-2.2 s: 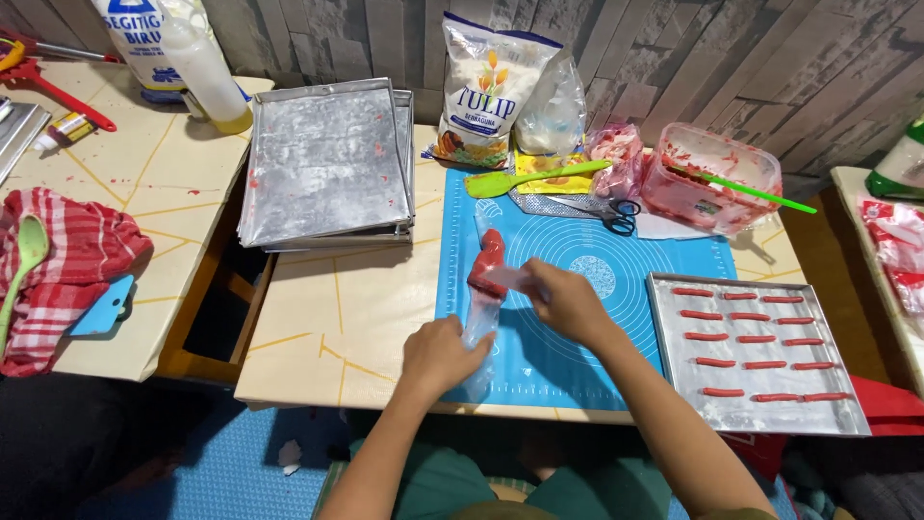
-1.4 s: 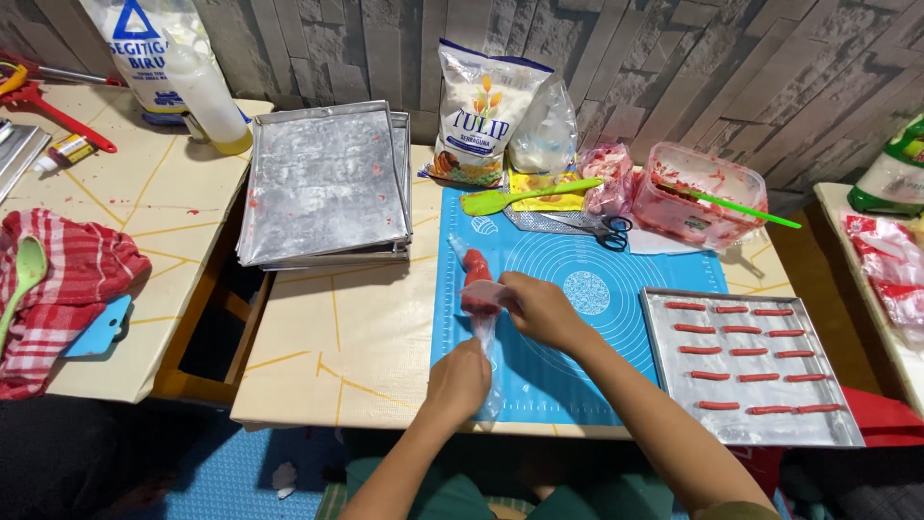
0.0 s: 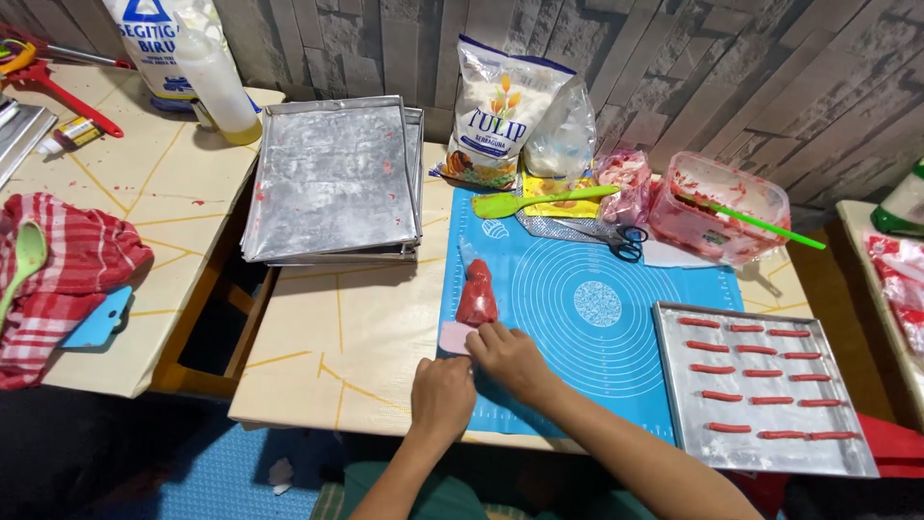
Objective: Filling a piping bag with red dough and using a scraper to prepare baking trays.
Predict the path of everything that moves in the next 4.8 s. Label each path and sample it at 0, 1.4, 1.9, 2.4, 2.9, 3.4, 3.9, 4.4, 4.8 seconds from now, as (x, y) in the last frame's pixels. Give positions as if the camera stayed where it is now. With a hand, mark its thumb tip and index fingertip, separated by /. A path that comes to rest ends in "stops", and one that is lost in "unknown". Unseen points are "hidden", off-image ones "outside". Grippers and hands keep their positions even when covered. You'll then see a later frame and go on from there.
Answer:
piping bag of red dough: (476, 300) (468, 318) (522, 274) (551, 275) (548, 285) (557, 286) (558, 288) (564, 260) (566, 258)
pink plastic dough scraper: (459, 338) (616, 301) stops
left hand: (462, 369)/(466, 380) (468, 357)/(445, 330) (500, 321)/(480, 265) (524, 283)/(532, 294) (529, 291)/(528, 312) (532, 295)/(534, 315) (527, 299)/(533, 316) (559, 286)/(546, 294) (552, 292)/(543, 304)
right hand: (486, 339)/(480, 348) (474, 288)/(502, 259) (532, 241)/(539, 241) (560, 244)/(555, 241) (573, 240)/(550, 258) (586, 236)/(568, 254) (602, 234)/(576, 260) (596, 236)/(557, 234) (543, 249)/(549, 244)

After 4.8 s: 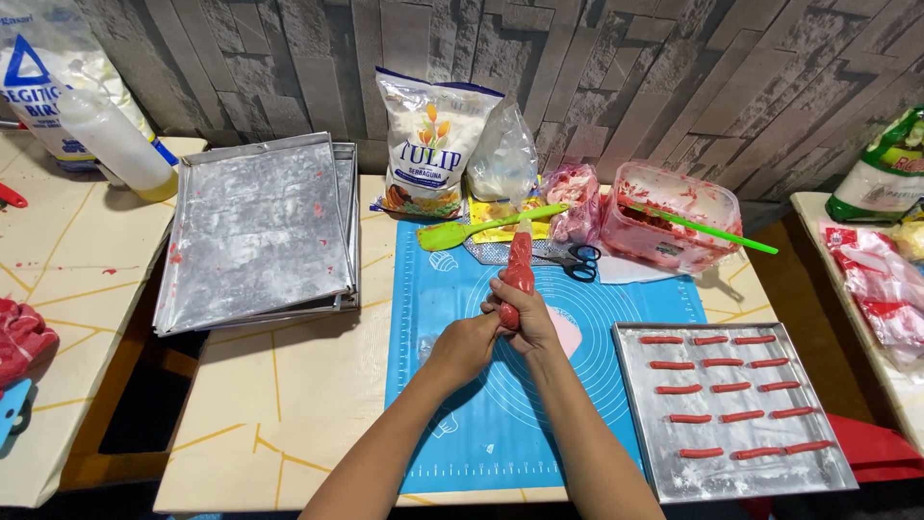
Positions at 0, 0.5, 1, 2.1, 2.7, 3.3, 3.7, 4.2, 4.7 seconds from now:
piping bag of red dough: (515, 289) (524, 296) (533, 293) (528, 308) (527, 304) (529, 305) (516, 291) (516, 289) (499, 294)
pink plastic dough scraper: (566, 334) (566, 334) (566, 334) (566, 334) (566, 334) (566, 334) (566, 334) (566, 334) (539, 345)
left hand: (503, 328)/(496, 341) (501, 335)/(496, 352) (510, 316)/(506, 344) (514, 335)/(500, 360) (514, 341)/(502, 363) (514, 337)/(504, 360) (505, 310)/(508, 335) (503, 312)/(506, 339) (477, 359)/(480, 346)
right hand: (490, 282)/(497, 275) (515, 270)/(513, 278) (548, 256)/(529, 262) (535, 259)/(521, 271) (536, 257)/(516, 273) (540, 257)/(521, 273) (530, 266)/(498, 258) (510, 273)/(499, 262) (487, 313)/(505, 288)

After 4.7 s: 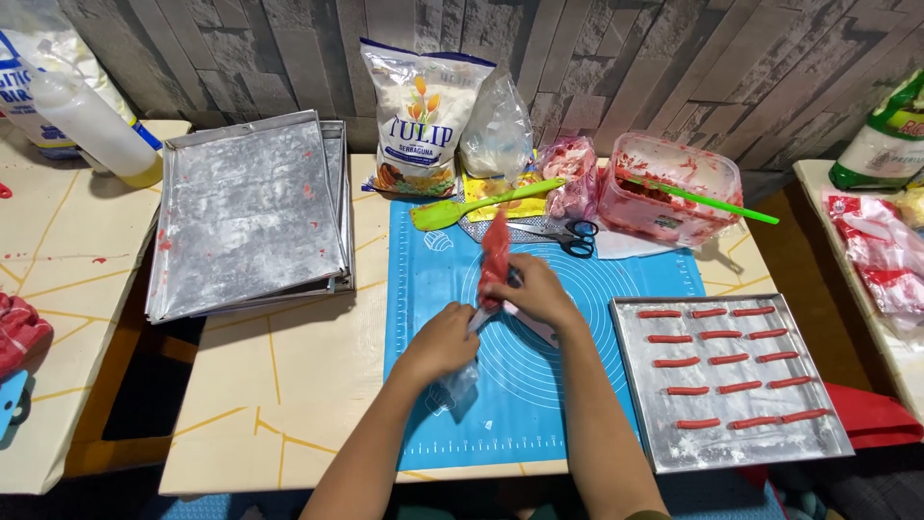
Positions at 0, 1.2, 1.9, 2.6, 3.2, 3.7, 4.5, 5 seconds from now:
piping bag of red dough: (494, 272) (474, 299) (472, 313) (453, 311) (448, 324) (445, 322) (444, 317) (445, 334)
pink plastic dough scraper: (534, 322) (437, 367) (427, 384) (433, 376) (402, 396) (415, 376) (415, 362) (423, 379)
left hand: (472, 337)/(476, 324) (454, 370)/(464, 387) (451, 384)/(464, 400) (434, 420)/(445, 384) (437, 412)/(433, 418) (428, 414)/(429, 410) (432, 423)/(436, 429) (433, 422)/(438, 433)
right hand: (482, 291)/(500, 265) (476, 338)/(467, 340) (472, 359)/(456, 355) (473, 356)/(463, 334) (445, 377)/(433, 377) (450, 371)/(438, 356) (448, 371)/(417, 353) (460, 370)/(454, 380)

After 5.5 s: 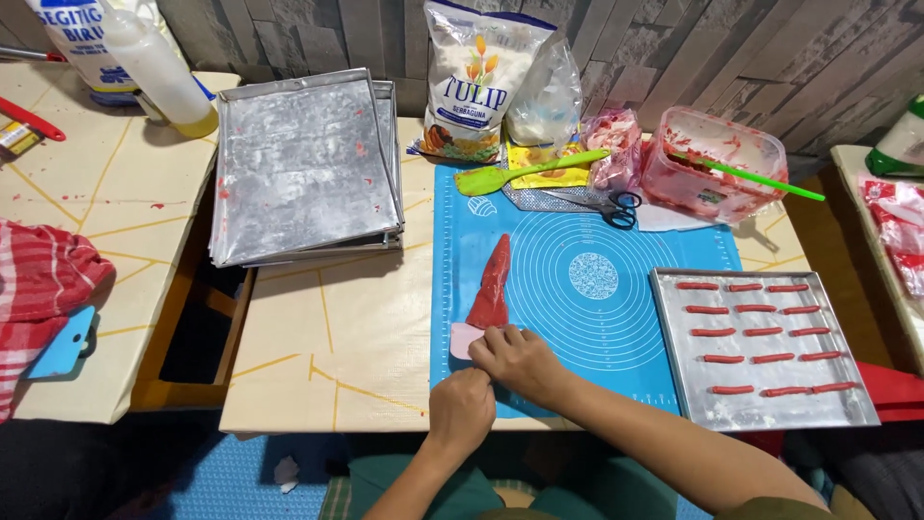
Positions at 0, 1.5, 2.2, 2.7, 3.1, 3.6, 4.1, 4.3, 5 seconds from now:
piping bag of red dough: (489, 296) (546, 236) (573, 235) (572, 225) (567, 226) (562, 220) (574, 226) (568, 228) (566, 241)
pink plastic dough scraper: (466, 341) (628, 269) stops
left hand: (479, 379)/(480, 396) (519, 285)/(501, 243) (547, 266)/(539, 278) (537, 262)/(535, 280) (536, 266)/(530, 285) (535, 273)/(526, 290) (542, 275)/(535, 290) (540, 274)/(533, 291) (535, 287)/(530, 300)
right hand: (490, 336)/(488, 350) (556, 213)/(604, 185) (594, 204)/(566, 205) (574, 218)/(557, 198) (559, 213)/(550, 212) (540, 217)/(541, 218) (564, 207)/(557, 206) (563, 209)/(556, 209) (573, 206)/(561, 214)

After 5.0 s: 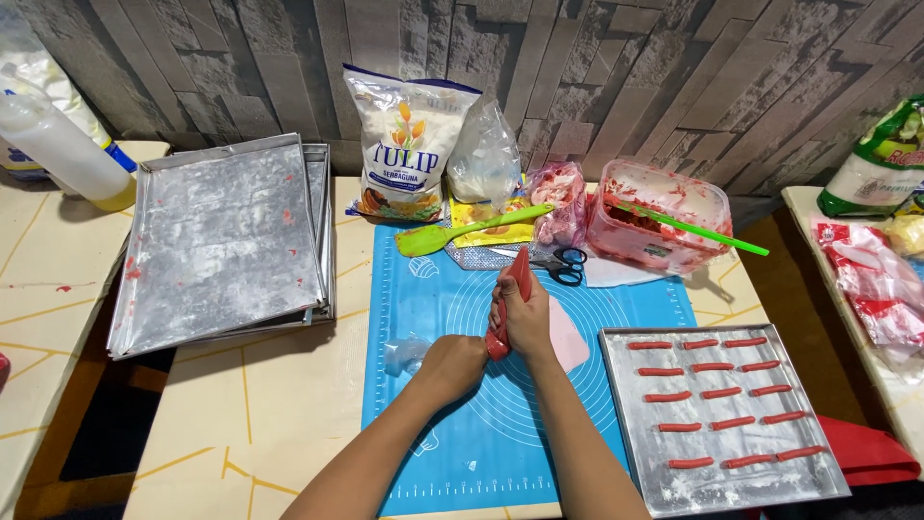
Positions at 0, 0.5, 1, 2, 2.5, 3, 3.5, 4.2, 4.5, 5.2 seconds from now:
piping bag of red dough: (507, 306) (506, 307) (502, 308) (504, 306) (507, 307) (512, 306) (503, 308) (414, 293) (410, 278) (399, 270)
black-handled scissors: (556, 264) (556, 264) (556, 264) (556, 264) (556, 264) (556, 264) (556, 264) (552, 264) (545, 274) (479, 290)
left hand: (480, 353)/(475, 367) (483, 351)/(474, 368) (481, 353)/(475, 367) (478, 354)/(474, 367) (477, 354)/(474, 366) (471, 339)/(474, 341) (506, 366)/(486, 298) (410, 318)/(406, 278) (404, 304)/(397, 260) (389, 295)/(387, 251)
right hand: (506, 272)/(497, 279) (507, 272)/(498, 284) (518, 271)/(495, 269) (509, 272)/(497, 278) (513, 270)/(501, 279) (555, 267)/(536, 268) (546, 283)/(532, 274) (572, 288)/(562, 259) (563, 290)/(562, 264) (454, 312)/(468, 296)

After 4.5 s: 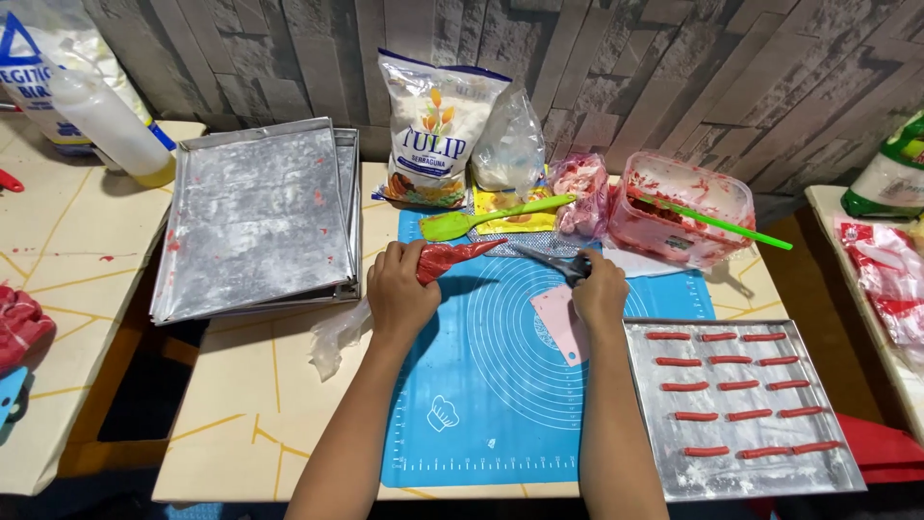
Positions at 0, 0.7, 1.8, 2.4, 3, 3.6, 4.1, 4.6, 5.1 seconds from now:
pink plastic dough scraper: (560, 322) (560, 322) (560, 322) (560, 322) (560, 322) (560, 322) (560, 322) (542, 342) (561, 267)
black-handled scissors: (563, 264) (500, 274) (557, 264) stops
left hand: (427, 286)/(422, 243) (413, 277)/(414, 233) (432, 294)/(427, 253) (437, 266)/(436, 239) (421, 266)/(417, 240) (433, 279)/(430, 255) stops
right hand: (581, 281)/(581, 255) (476, 295)/(489, 281) (554, 290)/(576, 250) (493, 287)/(481, 264) (484, 265)/(484, 261) (689, 189)/(691, 175) (666, 198)/(652, 179) (552, 367)/(570, 319) (579, 249)/(584, 229)

